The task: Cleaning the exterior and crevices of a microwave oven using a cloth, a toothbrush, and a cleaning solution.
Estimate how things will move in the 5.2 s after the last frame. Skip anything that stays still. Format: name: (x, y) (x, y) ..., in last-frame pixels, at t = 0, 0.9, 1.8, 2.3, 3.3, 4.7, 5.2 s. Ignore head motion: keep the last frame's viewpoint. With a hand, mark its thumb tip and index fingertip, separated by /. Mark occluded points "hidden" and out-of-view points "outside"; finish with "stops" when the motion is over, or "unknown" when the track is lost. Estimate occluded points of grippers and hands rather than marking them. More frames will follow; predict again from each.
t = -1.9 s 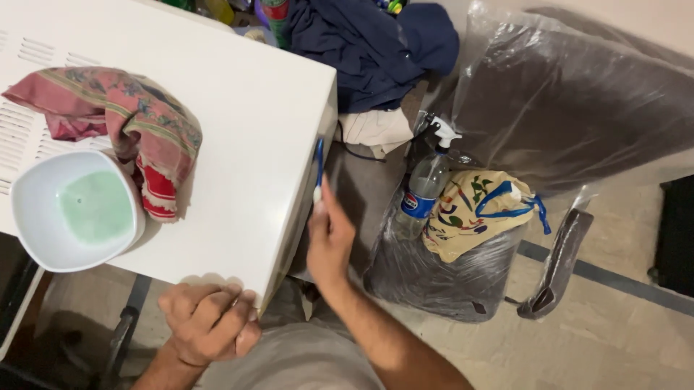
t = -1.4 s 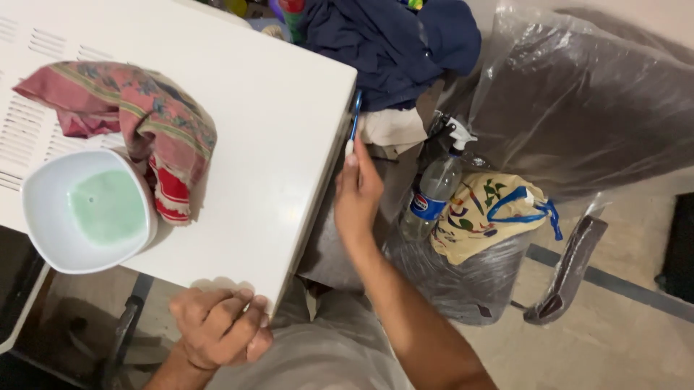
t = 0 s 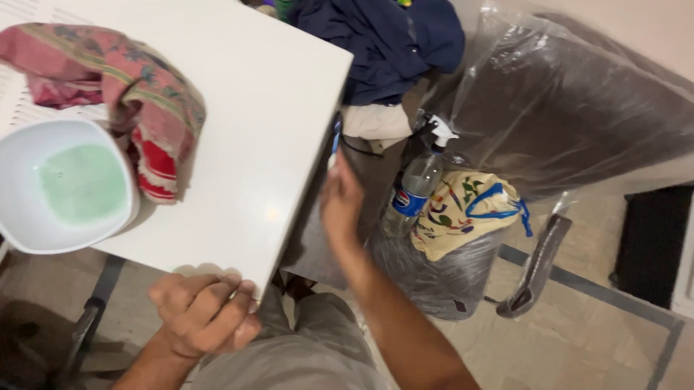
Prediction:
blue and white toothbrush: (333, 158) (325, 184) (290, 262) (283, 272) (292, 261) (337, 141) (315, 184)
left hand: (250, 299)/(247, 291) (253, 298)/(249, 289) (251, 301)/(242, 291) (247, 298)/(242, 288) (248, 292)/(242, 283) (248, 278)/(244, 270) (246, 285)/(244, 274)
right hand: (330, 170)/(335, 148) (324, 198)/(325, 177) (291, 276)/(298, 247) (284, 286)/(289, 257) (290, 273)/(294, 250) (340, 145)/(338, 129) (323, 189)/(323, 166)

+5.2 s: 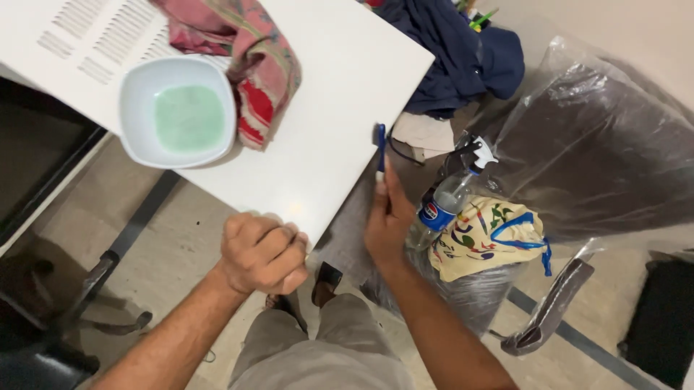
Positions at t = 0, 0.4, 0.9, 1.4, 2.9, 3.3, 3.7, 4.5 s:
blue and white toothbrush: (381, 171) (338, 256) (324, 264) (301, 117) stops
pink and red patterned cloth: (247, 54) (247, 54) (247, 54) (247, 54) (376, 269) (308, 206) (317, 201) (292, 227)
left hand: (299, 250)/(300, 239) (297, 258)/(296, 248) (292, 263)/(289, 251) (222, 291)/(220, 278) (330, 330)/(338, 308) (283, 282)/(222, 250) (296, 282)/(231, 251) (288, 291)/(198, 265)
right hand: (382, 179)/(389, 158) (340, 264)/(340, 236) (322, 278)/(324, 255) (315, 146)/(324, 131) (366, 306)/(372, 274) (294, 256)/(271, 234) (240, 239)/(215, 214) (244, 271)/(223, 249)

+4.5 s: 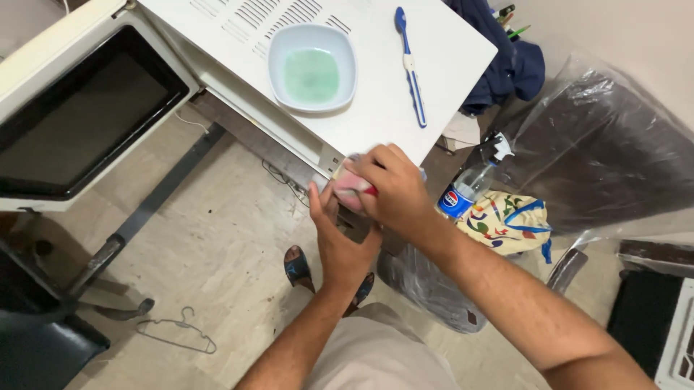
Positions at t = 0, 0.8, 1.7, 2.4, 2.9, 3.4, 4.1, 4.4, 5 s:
pink and red patterned cloth: (356, 184) (358, 178) (429, 258) (431, 245) (398, 174) (434, 114) (456, 82) (445, 92) (437, 109)
left hand: (379, 220)/(310, 184) (364, 224)/(307, 183) (418, 277)/(410, 245) (411, 233)/(424, 217) (394, 151)/(418, 118) (392, 162)/(422, 123) (395, 160)/(425, 119) stops
right hand: (357, 189)/(347, 165) (361, 199)/(348, 160) (458, 258)/(452, 244) (451, 243)/(443, 224) (409, 186)/(408, 159) (437, 126)/(433, 116) (455, 101)/(444, 91) (454, 91)/(474, 72) (459, 102)/(455, 87)

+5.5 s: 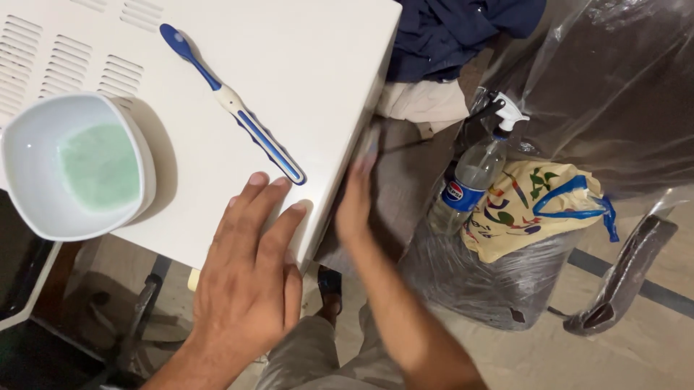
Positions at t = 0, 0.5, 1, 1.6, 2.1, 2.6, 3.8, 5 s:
pink and red patterned cloth: (369, 143) (393, 76) (378, 116) (363, 153) (379, 125) (325, 222) (323, 222) (318, 174)
left hand: (283, 262)/(296, 202) (285, 256)/(301, 195) (285, 257)/(300, 197) (284, 256)/(300, 200) (292, 262)/(299, 211) (300, 263)/(267, 226) (288, 382)/(220, 259) (252, 371)/(175, 298)
right hand: (361, 165)/(368, 151) (392, 106)/(384, 88) (375, 133)/(376, 118) (362, 167)/(365, 153) (384, 154)/(383, 127) (334, 240)/(343, 182) (296, 233)/(296, 209) (274, 228)/(267, 178)

